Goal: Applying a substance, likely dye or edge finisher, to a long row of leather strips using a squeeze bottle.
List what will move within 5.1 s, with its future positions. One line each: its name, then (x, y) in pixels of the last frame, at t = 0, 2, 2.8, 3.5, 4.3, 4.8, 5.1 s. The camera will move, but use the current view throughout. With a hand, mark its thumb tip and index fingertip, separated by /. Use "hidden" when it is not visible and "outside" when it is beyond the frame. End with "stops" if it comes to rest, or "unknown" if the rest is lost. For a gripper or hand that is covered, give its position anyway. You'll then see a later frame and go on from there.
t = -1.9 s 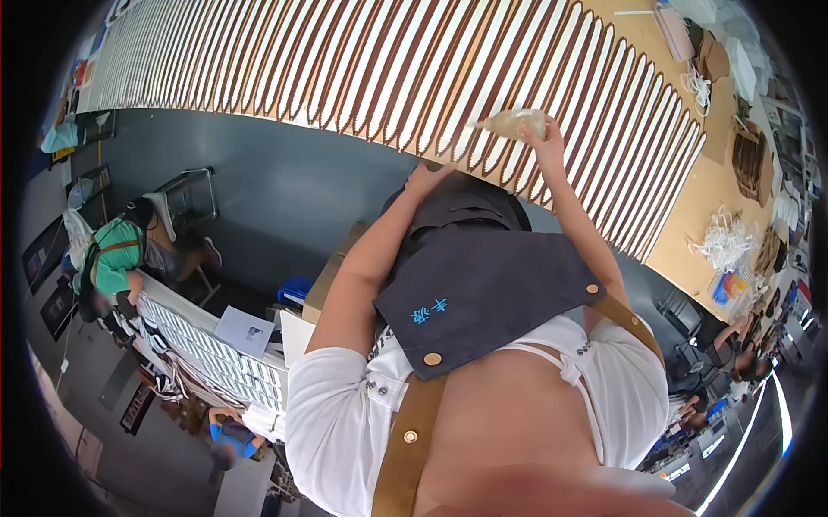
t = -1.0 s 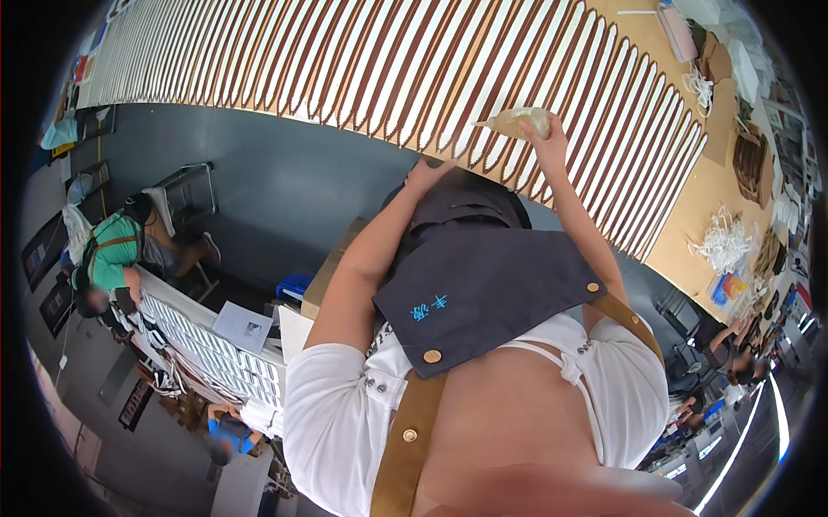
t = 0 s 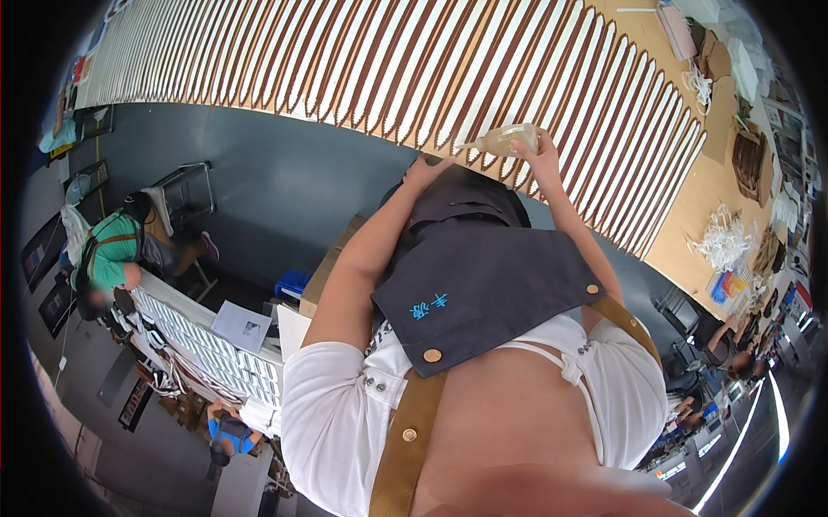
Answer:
translucent squeeze bottle: (508, 140) (528, 121) (545, 111) (544, 119) (574, 111) (558, 105) (553, 112)
left hand: (453, 161)/(426, 156) (463, 167)/(434, 152) (464, 167)/(431, 155) (462, 167)/(431, 157) (480, 174)/(446, 164) (476, 169)/(445, 164) (474, 169)/(439, 166)
right hand: (511, 141)/(526, 126) (536, 122)/(552, 112) (547, 110)/(564, 104) (543, 122)/(559, 115) (589, 116)/(585, 111) (559, 105)/(577, 100) (554, 111)/(571, 104)

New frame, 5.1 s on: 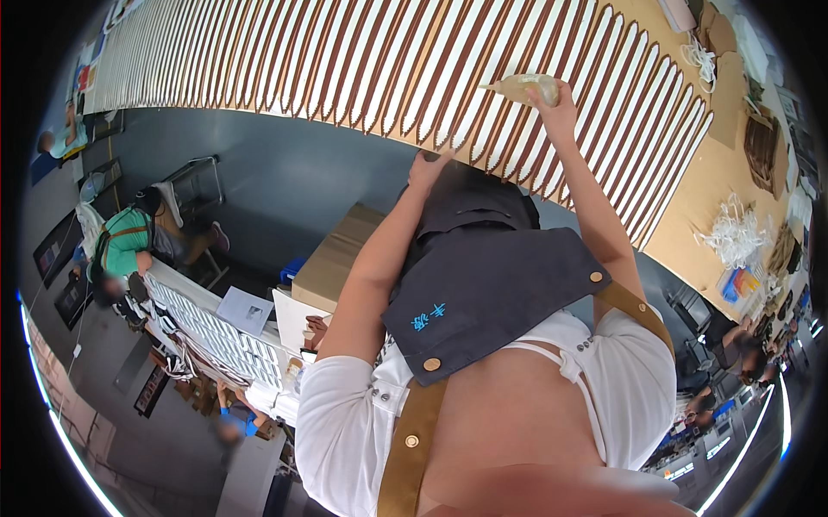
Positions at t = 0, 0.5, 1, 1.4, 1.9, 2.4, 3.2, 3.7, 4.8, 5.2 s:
translucent squeeze bottle: (528, 89) (502, 124) (524, 100) (517, 109) (534, 88) (513, 125) (514, 121) (531, 88) (544, 96) (530, 123)
right hand: (527, 88)/(549, 80) (501, 127)/(521, 112) (522, 101)/(546, 93) (521, 110)/(540, 101) (531, 87)/(556, 82) (511, 125)/(533, 112) (518, 118)/(538, 106) (527, 89)/(553, 81) (546, 95)/(567, 86) (531, 123)/(549, 111)

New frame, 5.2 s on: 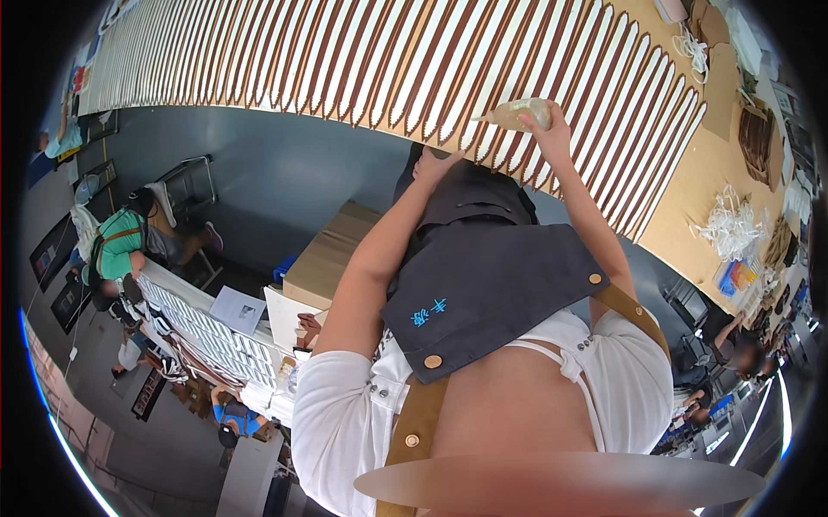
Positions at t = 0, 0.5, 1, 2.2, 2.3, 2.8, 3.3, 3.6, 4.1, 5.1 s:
translucent squeeze bottle: (520, 114) (531, 100) (531, 103) (527, 118) (534, 109) (543, 96) (531, 122) (557, 99) (550, 101) (546, 112)
right hand: (520, 113)/(539, 102) (531, 102)/(553, 93) (530, 103)/(550, 96) (527, 119)/(548, 109) (533, 110)/(556, 102) (541, 95)/(563, 90) (546, 109)/(538, 106) (561, 98)/(577, 93) (550, 100)/(570, 91) (546, 114)/(567, 104)

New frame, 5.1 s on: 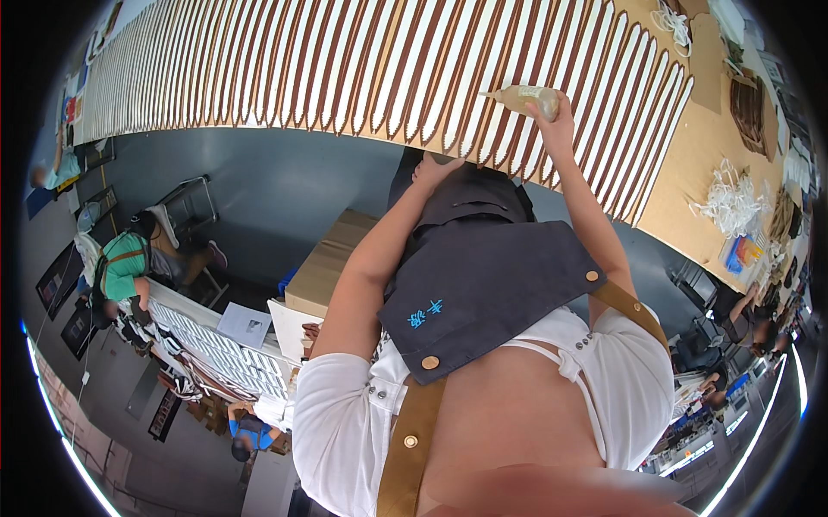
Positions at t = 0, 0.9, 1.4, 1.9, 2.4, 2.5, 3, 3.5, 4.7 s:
translucent squeeze bottle: (528, 101) (522, 104) (537, 88) (518, 126) (534, 99) (531, 106) (588, 91) (571, 125) (483, 188)
left hand: (464, 163)/(426, 152) (464, 162)/(427, 151) (464, 162)/(426, 151) (463, 162)/(427, 151) (463, 160)/(429, 148) (463, 160)/(429, 148) (455, 161)/(424, 153) (393, 191)/(388, 199) (483, 208)/(469, 174)
right hand: (528, 102)/(549, 90) (523, 102)/(541, 89) (534, 87)/(556, 78) (518, 126)/(535, 112) (532, 101)/(554, 91) (528, 107)/(551, 94) (597, 100)/(578, 89) (587, 136)/(570, 128) (505, 186)/(481, 183)

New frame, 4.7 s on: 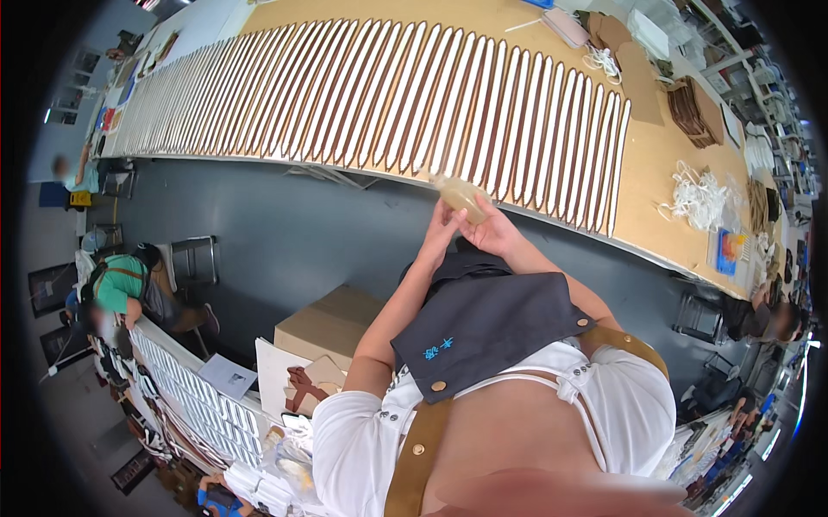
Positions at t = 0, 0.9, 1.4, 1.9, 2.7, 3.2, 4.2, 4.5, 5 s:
translucent squeeze bottle: (462, 199) (548, 127) (581, 131) (548, 130) (525, 96) (490, 56) (425, 17) stops
left hand: (463, 210)/(450, 194) (625, 228)/(623, 231) (744, 306)/(718, 315) (743, 350)/(736, 348) (438, 156)/(432, 151) (420, 109)/(408, 92) (374, 100)/(374, 84) stops
right hand: (480, 193)/(460, 199) (558, 125)/(564, 119) (588, 128)/(599, 117) (554, 125)/(560, 112) (533, 85)/(541, 89) (495, 50)/(507, 52) (424, 12)/(439, 14) stops

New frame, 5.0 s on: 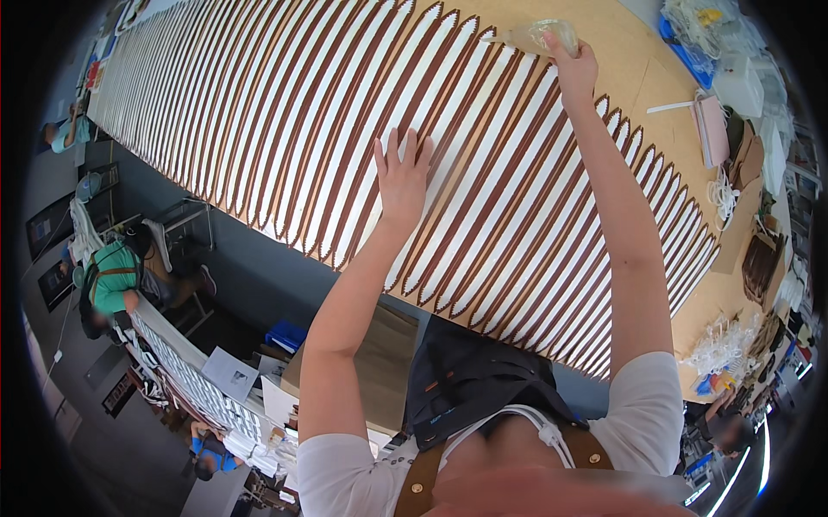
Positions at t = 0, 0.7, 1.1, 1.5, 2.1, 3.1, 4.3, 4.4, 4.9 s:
translucent squeeze bottle: (542, 37) (541, 37) (527, 52) (508, 86) (553, 50) (523, 80) (577, 59) (567, 61) (563, 57)
left hand: (420, 164)/(427, 137) (417, 163)/(428, 137) (417, 164)/(428, 137) (417, 164)/(428, 138) (418, 164)/(428, 138) (420, 165)/(427, 138) (419, 165)/(427, 138) (418, 165)/(426, 138) (415, 169)/(449, 144)
right hand: (544, 34)/(565, 39) (541, 33)/(563, 39) (529, 50)/(554, 51) (507, 86)/(530, 74) (561, 46)/(575, 51) (521, 78)/(548, 72) (596, 61)/(581, 54) (583, 59)/(583, 56) (563, 53)/(586, 57)

